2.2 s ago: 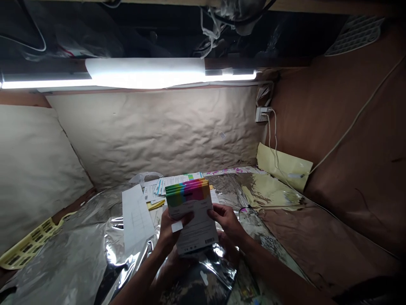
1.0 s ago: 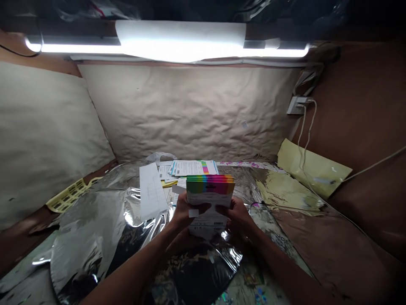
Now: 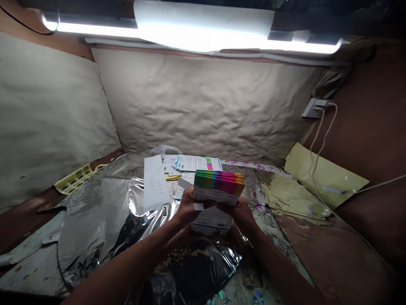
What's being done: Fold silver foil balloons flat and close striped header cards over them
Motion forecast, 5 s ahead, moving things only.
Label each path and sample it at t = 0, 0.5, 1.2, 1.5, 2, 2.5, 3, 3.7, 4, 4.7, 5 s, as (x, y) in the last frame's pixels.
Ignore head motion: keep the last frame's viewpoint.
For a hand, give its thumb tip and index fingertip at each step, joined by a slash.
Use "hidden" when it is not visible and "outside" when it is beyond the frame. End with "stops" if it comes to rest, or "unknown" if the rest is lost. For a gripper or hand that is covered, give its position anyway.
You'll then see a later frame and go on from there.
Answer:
stack of striped header cards: (216, 202) (217, 202) (225, 198) (227, 201) (222, 204) (221, 201) (220, 200) (215, 198) (216, 198) (215, 189) (213, 194)
small white sticker label: (199, 207) (199, 208) (189, 193) (192, 197) (197, 204) (197, 204) (200, 207) (197, 203) (198, 205) (198, 205) (224, 194)
left hand: (216, 204)/(214, 196) (216, 206)/(215, 196) (203, 187)/(210, 194) (207, 195)/(214, 198) (214, 199)/(219, 200) (214, 201)/(218, 199) (216, 200)/(214, 196) (214, 197)/(212, 193) (214, 198)/(211, 193) (212, 200)/(208, 197) (211, 195)/(208, 190)
right hand: (218, 207)/(218, 199) (220, 207)/(217, 199) (234, 195)/(229, 193) (234, 195)/(228, 194) (227, 200)/(221, 195) (227, 204)/(223, 197) (223, 201)/(221, 197) (225, 200)/(222, 199) (222, 202)/(221, 198) (203, 205)/(199, 203) (227, 194)/(227, 196)

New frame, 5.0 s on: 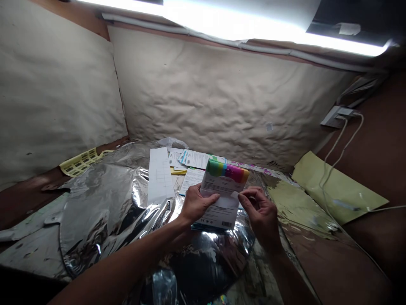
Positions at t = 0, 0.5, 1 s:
stack of striped header cards: (221, 194) (219, 195) (232, 191)
left hand: (220, 195)/(216, 189) (220, 194)/(215, 190) (217, 187)/(207, 176)
right hand: (238, 197)/(238, 198) (230, 198)/(236, 191) (237, 194)/(237, 190)

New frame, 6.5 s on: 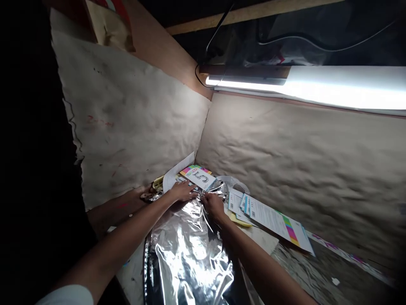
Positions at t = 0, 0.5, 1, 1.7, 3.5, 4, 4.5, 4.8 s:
silver foil balloon: (193, 241) (211, 245) outside outside outside outside outside outside
right hand: (202, 196)/(202, 200) (246, 219)/(239, 207) (330, 228)/(294, 208) outside outside unknown

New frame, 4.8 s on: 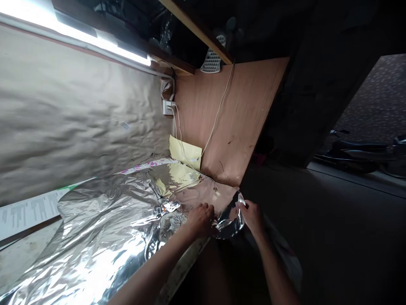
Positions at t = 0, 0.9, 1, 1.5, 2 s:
silver foil balloon: (121, 229) (121, 230) (123, 228) (101, 254) outside
left hand: (217, 230)/(213, 217) (199, 187)/(198, 200) (189, 182)/(191, 194) (153, 214)/(154, 210) outside
right hand: (238, 201)/(240, 209) (227, 213)/(233, 224) (228, 209)/(231, 222) (162, 174)/(163, 183) outside

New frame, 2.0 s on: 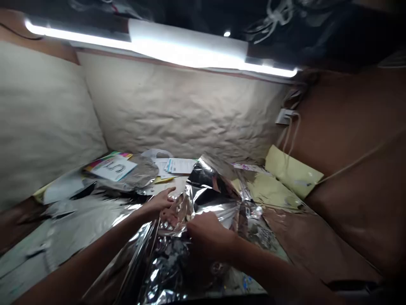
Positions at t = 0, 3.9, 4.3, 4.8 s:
silver foil balloon: (193, 220) (211, 210) (215, 209) (213, 207)
left hand: (183, 203)/(177, 187) (192, 210)/(188, 207) (199, 210)/(196, 187) (211, 226)/(207, 205)
right hand: (198, 238)/(196, 239) (237, 213)/(246, 223) (240, 208)/(243, 211) (228, 215)/(224, 203)

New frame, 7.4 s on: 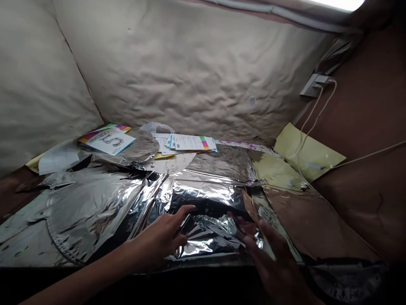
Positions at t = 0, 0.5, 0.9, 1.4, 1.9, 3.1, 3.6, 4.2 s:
silver foil balloon: (209, 220) (209, 217) (205, 226) (206, 207) (213, 203) (208, 217) (209, 205) (210, 216)
left hand: (183, 234)/(194, 208) (189, 230)/(210, 218) (189, 249)/(211, 224) (190, 205)/(189, 199) (200, 211)/(201, 195) (195, 201)/(199, 185) (203, 202)/(209, 198) (202, 254)/(200, 257)
right hand: (254, 248)/(243, 237) (241, 270)/(225, 236) (238, 249)/(226, 240) (224, 200)/(231, 209) (234, 200)/(232, 197) (246, 244)/(231, 217) unknown

